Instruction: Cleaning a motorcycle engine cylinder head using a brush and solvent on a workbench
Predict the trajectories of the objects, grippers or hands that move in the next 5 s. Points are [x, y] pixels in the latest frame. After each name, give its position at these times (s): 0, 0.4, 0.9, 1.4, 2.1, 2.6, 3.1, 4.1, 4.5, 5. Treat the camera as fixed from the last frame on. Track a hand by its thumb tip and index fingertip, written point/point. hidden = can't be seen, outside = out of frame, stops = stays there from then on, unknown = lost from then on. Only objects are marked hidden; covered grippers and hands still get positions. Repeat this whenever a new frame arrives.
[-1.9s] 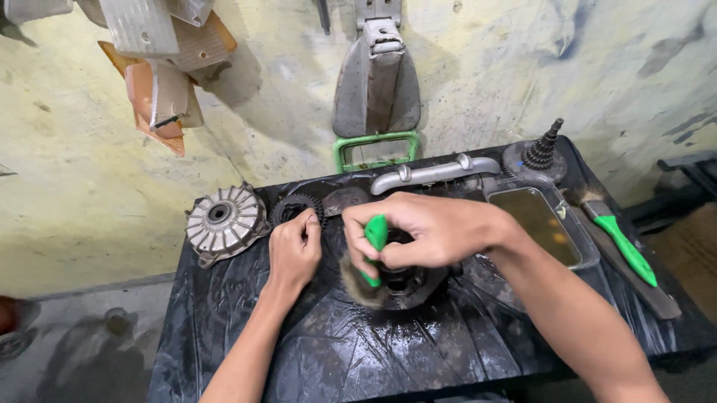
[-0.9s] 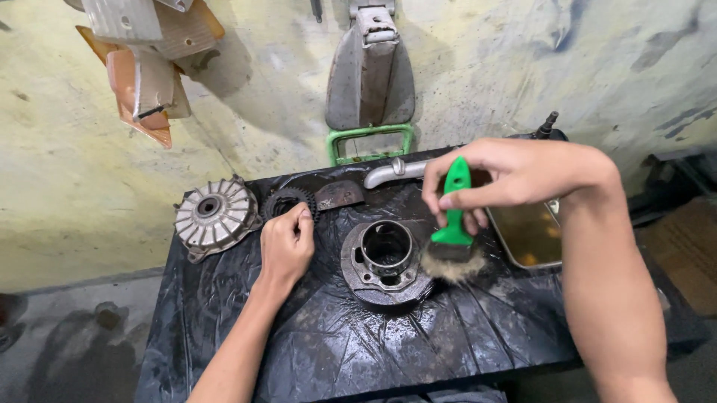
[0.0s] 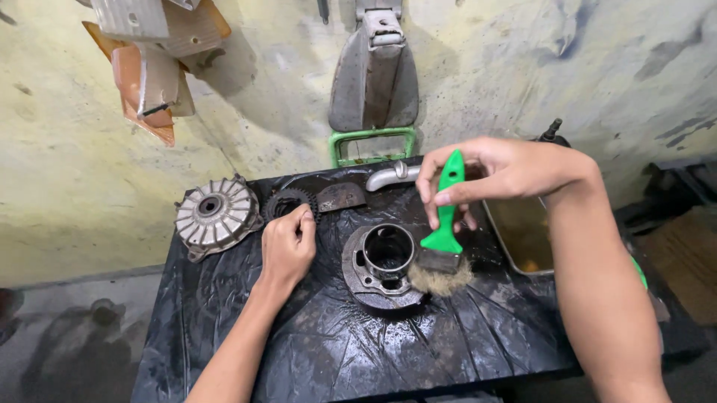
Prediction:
green-handled paintbrush: [446, 224] [429, 174] [437, 195] [438, 197] [438, 194] [426, 178] [410, 167] [446, 234] [457, 202] [447, 182]
right hand: [438, 202]/[427, 205] [420, 141]/[412, 130] [421, 158]/[414, 151] [421, 161]/[409, 152] [423, 157]/[413, 147] [411, 144]/[406, 133] [412, 133]/[403, 129] [433, 191]/[424, 188] [454, 170]/[447, 152] [446, 155]/[447, 135]

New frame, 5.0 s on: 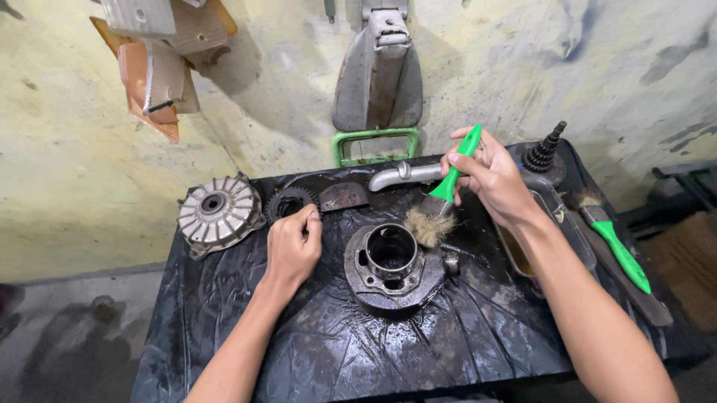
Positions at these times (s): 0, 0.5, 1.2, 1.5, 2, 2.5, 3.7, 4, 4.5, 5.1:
green-handled paintbrush: [449, 184] [453, 193] [462, 179] [453, 188] [348, 214] [351, 282] [475, 219] [451, 184] [455, 188] [449, 195]
right hand: [449, 156]/[450, 136] [450, 166]/[440, 146] [462, 151]/[460, 130] [450, 160]/[443, 136] [354, 211]/[323, 201] [360, 315]/[371, 320] [471, 194]/[477, 179] [442, 162]/[437, 140] [448, 156]/[443, 136] [437, 160]/[430, 142]

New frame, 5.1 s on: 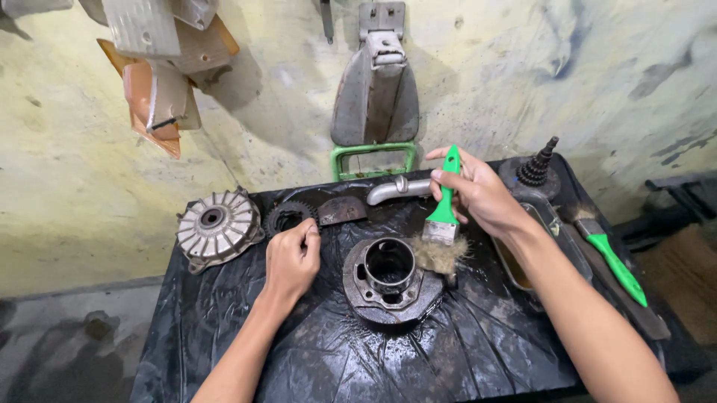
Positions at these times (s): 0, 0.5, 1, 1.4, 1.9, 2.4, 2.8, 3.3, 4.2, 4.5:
green-handled paintbrush: [446, 207] [432, 194] [474, 234] [465, 305] [422, 347] [432, 353] [437, 350] [458, 340] [489, 275] [479, 311]
right hand: [433, 174]/[426, 156] [441, 157]/[444, 139] [479, 192]/[485, 182] [485, 296]/[497, 273] [429, 350]/[458, 350] [438, 352]/[461, 356] [448, 354]/[475, 355] [475, 337]/[502, 336] [506, 268]/[531, 266] [495, 301]/[522, 301]

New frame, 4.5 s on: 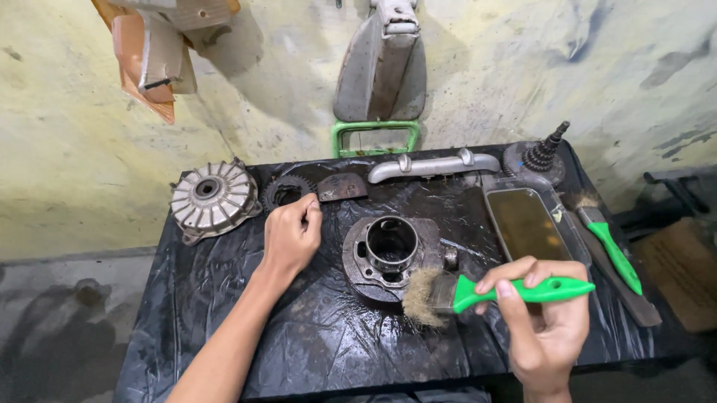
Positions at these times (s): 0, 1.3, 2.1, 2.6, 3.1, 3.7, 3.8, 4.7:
green-handled paintbrush: [487, 293] [502, 246] [469, 301] [486, 285] [486, 276] [486, 284] [497, 278] [480, 278]
right hand: [505, 284]/[533, 284] [519, 235]/[549, 236] [474, 298]/[512, 290] [495, 268]/[533, 267] [499, 255]/[537, 255] [511, 268]/[535, 257] [521, 264]/[548, 258] [502, 259]/[525, 255]

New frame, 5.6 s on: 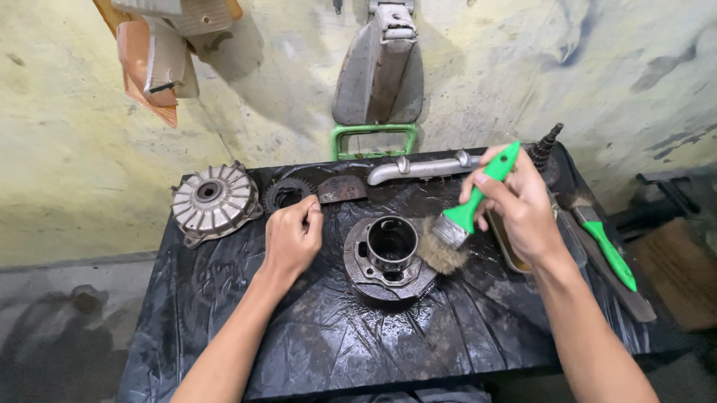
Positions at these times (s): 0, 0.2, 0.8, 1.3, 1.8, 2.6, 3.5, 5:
green-handled paintbrush: [469, 209] [452, 168] [450, 201] [457, 206] [466, 197] [468, 234] [437, 167] [364, 189]
right hand: [477, 174]/[480, 157] [463, 140]/[468, 126] [449, 164]/[442, 153] [450, 175]/[451, 158] [465, 168]/[475, 152] [469, 206]/[490, 189] [433, 146]/[429, 129] [362, 184]/[351, 167]

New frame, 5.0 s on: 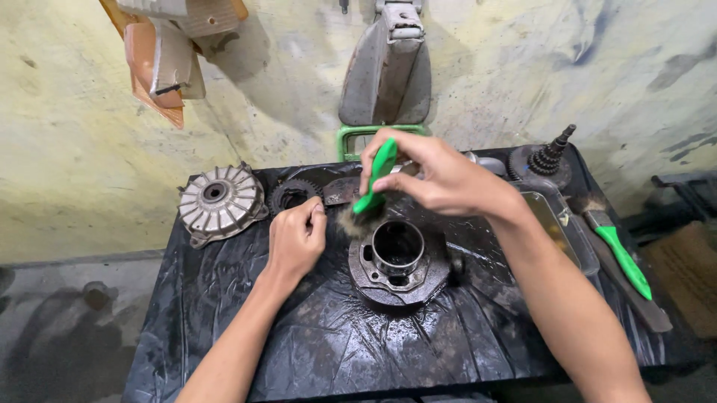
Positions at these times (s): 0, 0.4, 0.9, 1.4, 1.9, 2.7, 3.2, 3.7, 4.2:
green-handled paintbrush: [370, 193] [363, 236] [386, 296] [452, 335] [452, 345] [521, 311] [458, 333] [473, 334] [537, 299]
right hand: [368, 187]/[357, 169] [367, 245]/[362, 238] [410, 300]/[398, 316] [447, 349]/[463, 345] [453, 371]/[450, 361] [542, 319]/[543, 321] [471, 360]/[472, 353] [494, 357]/[490, 354] [556, 309]/[558, 313]

